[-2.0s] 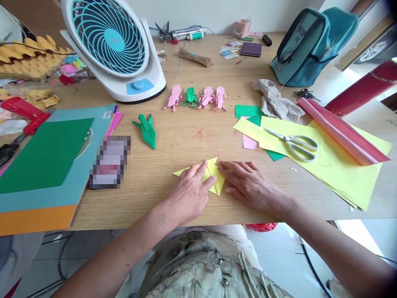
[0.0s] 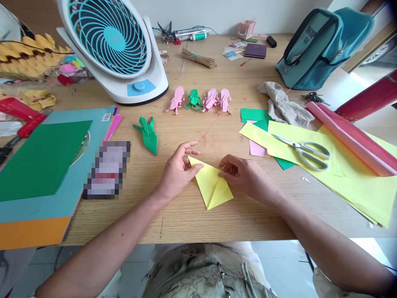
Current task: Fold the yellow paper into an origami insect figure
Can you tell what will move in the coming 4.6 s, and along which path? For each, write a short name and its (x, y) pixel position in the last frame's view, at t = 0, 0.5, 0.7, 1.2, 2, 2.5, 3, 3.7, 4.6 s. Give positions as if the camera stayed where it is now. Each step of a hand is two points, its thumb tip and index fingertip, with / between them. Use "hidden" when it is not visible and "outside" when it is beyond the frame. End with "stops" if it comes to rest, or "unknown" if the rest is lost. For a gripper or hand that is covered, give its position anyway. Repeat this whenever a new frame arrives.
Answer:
left hand: (202, 165)/(197, 144) (201, 163)/(198, 146) (201, 163)/(197, 145) (204, 167)/(198, 145) (210, 172)/(206, 139) (204, 178)/(215, 175) (206, 177)/(215, 176) (204, 182)/(215, 181) (205, 194)/(211, 195)
right hand: (223, 174)/(222, 172) (231, 181)/(218, 177) (231, 182)/(219, 179) (230, 183)/(219, 178) stops

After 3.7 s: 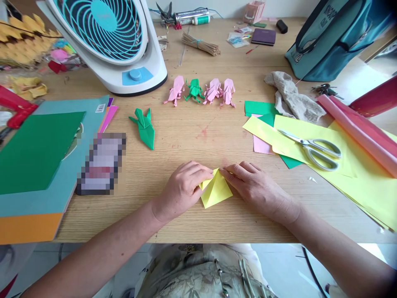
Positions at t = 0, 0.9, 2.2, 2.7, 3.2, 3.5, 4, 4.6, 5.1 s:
left hand: (203, 181)/(215, 180) (204, 193)/(210, 195) (206, 197)/(207, 197) (206, 202)/(209, 202) (208, 203)/(210, 203) (212, 203)/(214, 202) (214, 204)/(215, 205) (210, 210)/(216, 206) (206, 210)/(217, 207)
right hand: (232, 182)/(221, 174) (233, 184)/(219, 174) (228, 198)/(217, 193) (229, 200)/(222, 196) (225, 206)/(216, 202) (225, 206)/(215, 200) (226, 205)/(218, 200) (226, 205)/(221, 202) (227, 205)/(222, 203)

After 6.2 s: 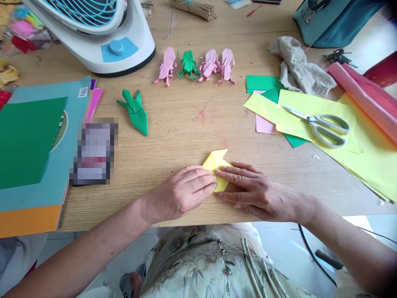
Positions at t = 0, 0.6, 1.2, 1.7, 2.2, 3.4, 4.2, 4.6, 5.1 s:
left hand: (206, 193)/(219, 188) (211, 217)/(222, 188) (213, 212)/(221, 173) (207, 196)/(221, 172) (207, 195)/(222, 171) (213, 219)/(224, 176) (213, 221)/(224, 176) (209, 211)/(220, 172) (206, 211)/(220, 171)
right hand: (237, 205)/(219, 197) (238, 203)/(220, 198) (237, 203)/(218, 197) (238, 202)/(219, 198) (238, 199)/(226, 189) (239, 202)/(224, 192) (237, 202)/(223, 198) stops

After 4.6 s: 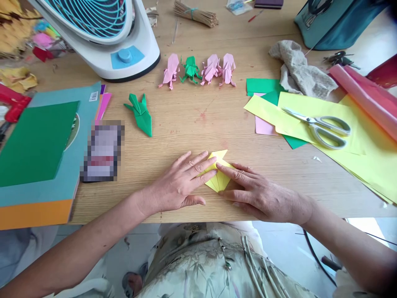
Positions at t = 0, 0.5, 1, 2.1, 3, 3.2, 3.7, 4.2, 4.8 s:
folded yellow origami paper: (218, 172) (217, 172) (217, 172) (217, 172) (215, 172) (216, 172) (214, 173) (213, 165) (212, 164)
left hand: (208, 209)/(219, 172) (205, 209)/(220, 171) (210, 212)/(218, 168) (210, 210)/(217, 162) (210, 205)/(211, 160) (207, 200)/(209, 160) (216, 158)/(212, 156) (215, 148)/(215, 131) (220, 147)/(201, 157)
right hand: (237, 201)/(222, 197) (238, 201)/(222, 198) (238, 201)/(223, 198) (237, 202)/(221, 198) (237, 201)/(222, 197) (237, 201)/(222, 197) (236, 202)/(222, 198) (218, 146)/(217, 144) (216, 141)/(222, 149)

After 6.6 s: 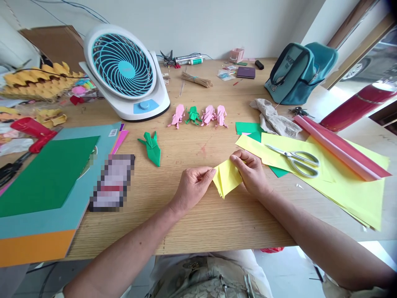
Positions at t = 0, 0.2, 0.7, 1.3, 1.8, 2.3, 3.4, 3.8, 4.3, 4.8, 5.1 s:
folded yellow origami paper: (226, 177) (226, 176) (225, 172) (226, 171) (226, 168) (226, 170) (225, 179) (227, 178) (229, 172) (227, 170) (227, 163)
left hand: (216, 170)/(205, 185) (216, 169)/(209, 185) (229, 181)/(222, 189) (230, 183)/(225, 191) (226, 182)/(223, 188) (223, 182)/(222, 173) (223, 180)/(216, 185) (218, 172)/(210, 187) (228, 181)/(222, 197) (227, 186)/(227, 193) (217, 174)/(215, 183)
right hand: (231, 157)/(233, 166) (231, 156)/(234, 165) (234, 153)/(237, 163) (235, 153)/(236, 161) (230, 160)/(225, 166) (226, 164)/(223, 168) (222, 170)/(225, 176) (226, 164)/(229, 170) (232, 156)/(229, 164) (231, 155)/(226, 164) (232, 157)/(228, 160)

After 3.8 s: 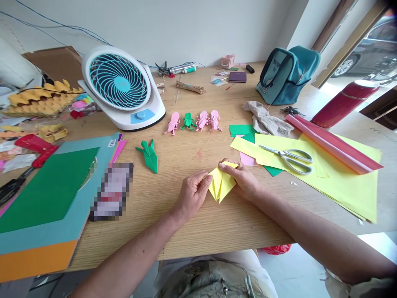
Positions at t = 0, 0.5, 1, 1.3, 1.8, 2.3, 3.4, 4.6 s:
folded yellow origami paper: (221, 180) (223, 175) (221, 173) (221, 166) (215, 171) (212, 179) (213, 179) (216, 178)
left hand: (212, 175)/(206, 190) (222, 184)/(218, 199) (222, 188)/(223, 195) (212, 177)/(211, 186) (201, 168)/(198, 175) (212, 175)/(208, 178) (208, 173)/(206, 176) (211, 176)/(208, 164)
right hand: (219, 167)/(223, 172) (224, 159)/(223, 166) (224, 158)/(220, 167) (225, 160)/(222, 163) (220, 166)/(221, 170) (215, 180)/(214, 179) (215, 178)/(220, 178) (221, 169)/(221, 160)

